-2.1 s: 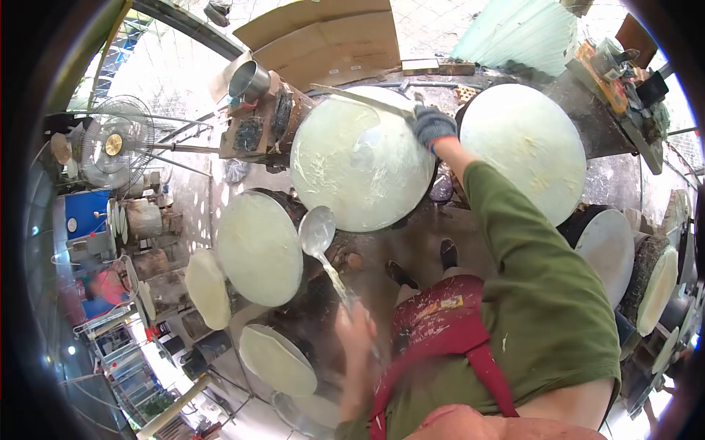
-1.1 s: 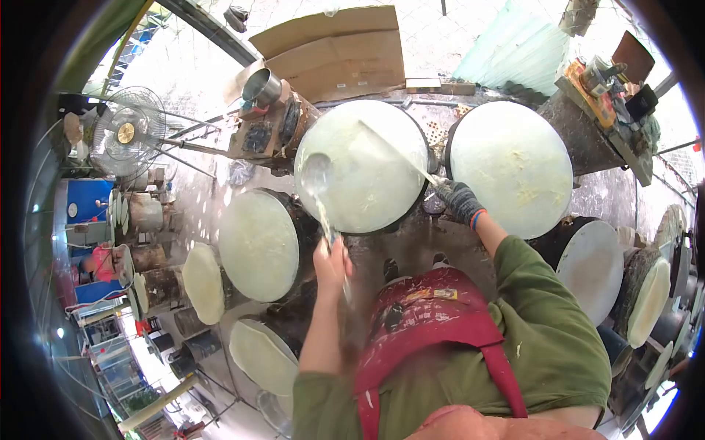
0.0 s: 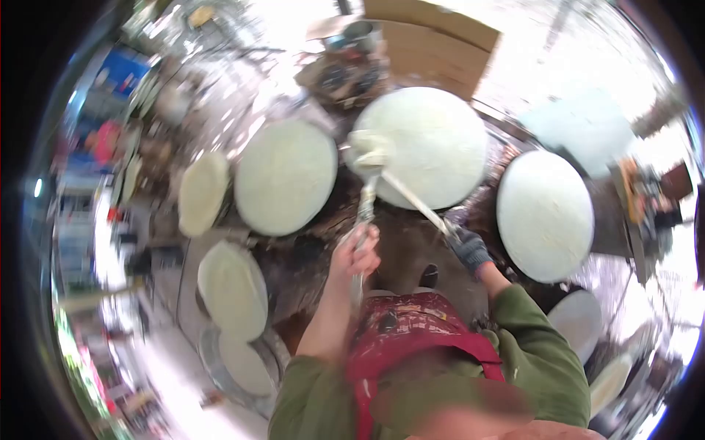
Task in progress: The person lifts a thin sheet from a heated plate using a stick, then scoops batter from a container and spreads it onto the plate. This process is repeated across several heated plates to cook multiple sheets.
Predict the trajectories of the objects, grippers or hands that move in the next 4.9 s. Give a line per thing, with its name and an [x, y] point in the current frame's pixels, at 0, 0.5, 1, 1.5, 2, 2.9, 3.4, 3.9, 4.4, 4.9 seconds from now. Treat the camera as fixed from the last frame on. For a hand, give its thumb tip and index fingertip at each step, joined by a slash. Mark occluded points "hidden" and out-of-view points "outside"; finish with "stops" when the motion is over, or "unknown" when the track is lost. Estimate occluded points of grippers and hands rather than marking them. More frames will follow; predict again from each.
metal ladle: [369, 192] [220, 347] [219, 405] [218, 402] [210, 387] [232, 383] [256, 361] [248, 416] [181, 405] [263, 385]
long flat wooden stick: [410, 196] [260, 263] [202, 254] [157, 251] [117, 247] [191, 290] [257, 358] [284, 402] [260, 368] [375, 385]
thin round pale sheet: [233, 290] [233, 290] [236, 290] [195, 308] [149, 216] [202, 202] stops
left hand: [356, 230]/[370, 234] [231, 368]/[241, 366] [227, 416]/[230, 412] [226, 412]/[227, 408] [217, 397]/[217, 392] [238, 391]/[241, 391] [261, 373]/[264, 376] [251, 422]/[253, 424] [187, 408]/[194, 408] [255, 387]/[263, 397]
right hand: [456, 232]/[459, 227] [303, 294]/[302, 280] [229, 265]/[227, 248] [167, 294]/[162, 280] [129, 220]/[125, 217] [215, 301]/[212, 294] [277, 383]/[274, 372] [317, 422]/[315, 414] [300, 402]/[296, 392] [378, 420]/[389, 413]

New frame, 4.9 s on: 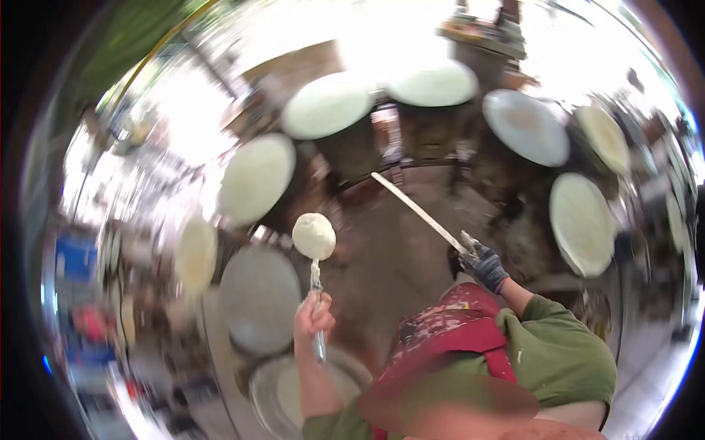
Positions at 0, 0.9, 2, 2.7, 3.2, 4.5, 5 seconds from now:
metal ladle: [315, 275] [556, 115] [489, 75] [490, 82] [480, 90] [457, 71] [472, 80]
long flat wooden stick: [421, 213] [564, 142] [549, 125] [535, 112] [545, 109] [518, 135] [539, 145]
left hand: [310, 294]/[325, 299] [557, 119]/[554, 124] [489, 87]/[487, 90] [493, 94]/[493, 98] [482, 102]/[480, 105] [451, 82]/[452, 86] [470, 94]/[471, 97]
right hand: [464, 255]/[464, 238] [555, 163]/[560, 164] [557, 148]/[557, 150] [556, 136]/[554, 138] [559, 134]/[557, 136] [497, 142]/[496, 149] [531, 161]/[530, 167]

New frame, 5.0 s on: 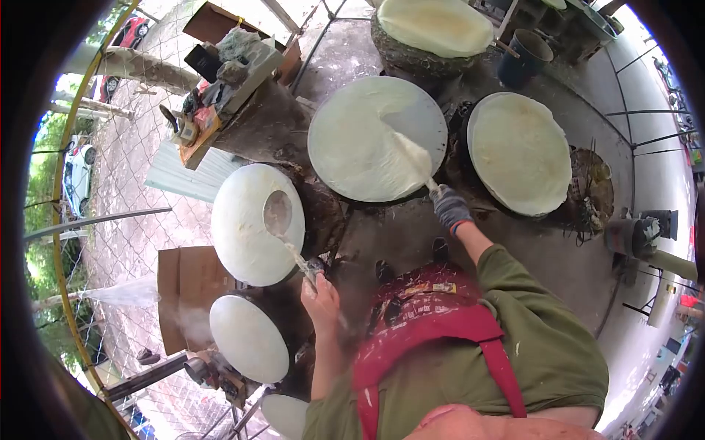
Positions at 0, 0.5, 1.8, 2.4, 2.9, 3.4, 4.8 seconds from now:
metal ladle: [295, 253] [330, 247] [381, 112] [362, 158] [364, 144] [437, 160] [404, 333]
long flat wooden stick: [412, 161] [427, 141] [441, 148] [385, 168] [476, 134] [579, 131] hidden
thin round pale sheet: [520, 153] [520, 153] [520, 153] [520, 153] [520, 153] [513, 156] [434, 21]
left hand: [320, 276]/[324, 275] [354, 267]/[359, 267] [386, 125]/[386, 134] [364, 164]/[365, 167] [342, 157]/[359, 164] [418, 187]/[438, 190] [427, 361]/[438, 349]
right hand: [429, 196]/[432, 196] [446, 175]/[449, 170] [465, 175]/[461, 182] [402, 203]/[397, 210] [497, 193]/[507, 186] [568, 169]/[577, 167] [446, 40]/[441, 31]

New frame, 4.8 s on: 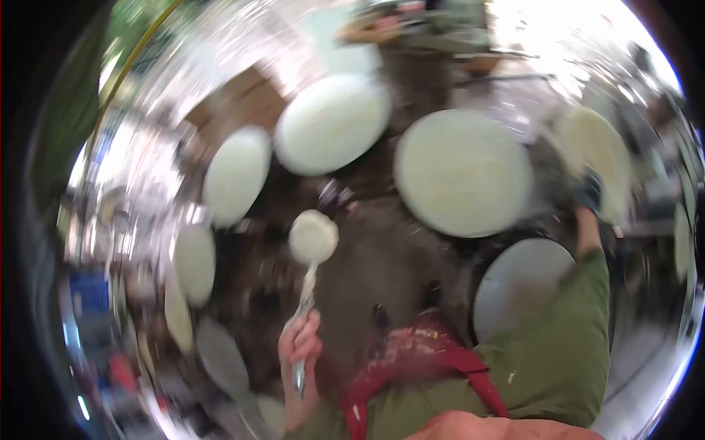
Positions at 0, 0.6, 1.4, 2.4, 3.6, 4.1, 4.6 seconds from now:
metal ladle: [308, 286] outside [305, 439] outside [542, 277] [494, 279] [481, 300]
long flat wooden stick: hidden [280, 369] [316, 428] [355, 387] [551, 331] [557, 326] [541, 297]
left hand: [297, 319]/[311, 320] outside outside outside [525, 311]/[526, 302] [479, 308]/[475, 309] [469, 327]/[466, 329]
right hand: [580, 178]/[585, 168] [315, 387]/[309, 375] [336, 431]/[330, 424] [388, 420]/[387, 411] [529, 354]/[527, 356] [538, 355]/[532, 354] [534, 338]/[534, 333]

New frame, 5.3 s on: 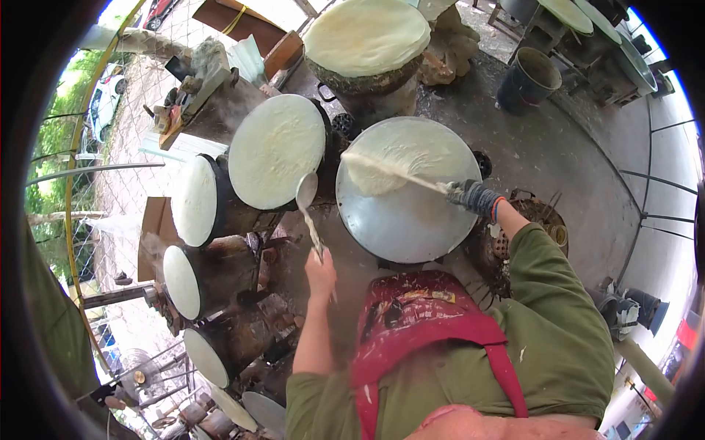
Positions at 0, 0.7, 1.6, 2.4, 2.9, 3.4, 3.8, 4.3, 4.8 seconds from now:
metal ladle: [313, 230] [357, 266] [281, 312] [346, 317] [356, 314] [391, 222] [401, 226] [368, 262] [261, 396]
long flat wooden stick: [399, 174] [416, 227] [371, 245] [447, 250] [424, 192] [470, 214] [429, 236] [438, 235] [362, 276]
left hand: [327, 251]/[327, 255] [348, 298]/[344, 294] [296, 330]/[300, 328] [364, 336]/[368, 334] [375, 334]/[379, 333] [400, 236]/[401, 245] [407, 239]/[408, 247] [357, 280]/[360, 284] [271, 406]/[278, 406]
right hand: [452, 194]/[451, 189] [467, 242]/[463, 239] [402, 282]/[408, 278] [475, 267]/[476, 255] [467, 225]/[471, 215] [485, 246]/[481, 244] [440, 278]/[436, 276] [458, 267]/[453, 270] [413, 294]/[411, 288]

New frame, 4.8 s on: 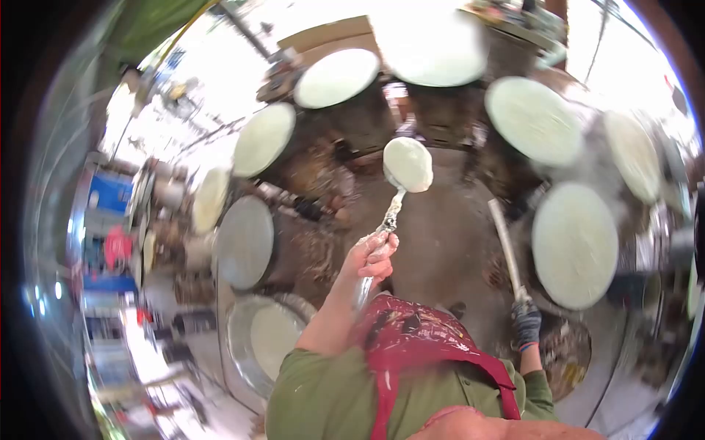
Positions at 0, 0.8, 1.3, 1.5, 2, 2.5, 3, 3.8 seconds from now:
metal ladle: [393, 211] [218, 238] [216, 288] [224, 303] [237, 305] [252, 305] [234, 280] [221, 317]
long flat wooden stick: [506, 249] [238, 214] [243, 212] [230, 236] [227, 219] [228, 234] [232, 239] [247, 280]
left hand: [379, 232]/[393, 241] [228, 243]/[227, 249] [229, 295]/[231, 298] [236, 305]/[239, 308] [250, 301]/[253, 303] [261, 295]/[266, 299] [242, 280]/[245, 286] [237, 311]/[239, 309]
right hand: [521, 299]/[520, 294] [258, 224]/[260, 217] [259, 219]/[264, 217] [249, 226]/[251, 226] [240, 205]/[242, 209] [241, 211]/[241, 211] [242, 209]/[244, 211] [273, 270]/[275, 270]

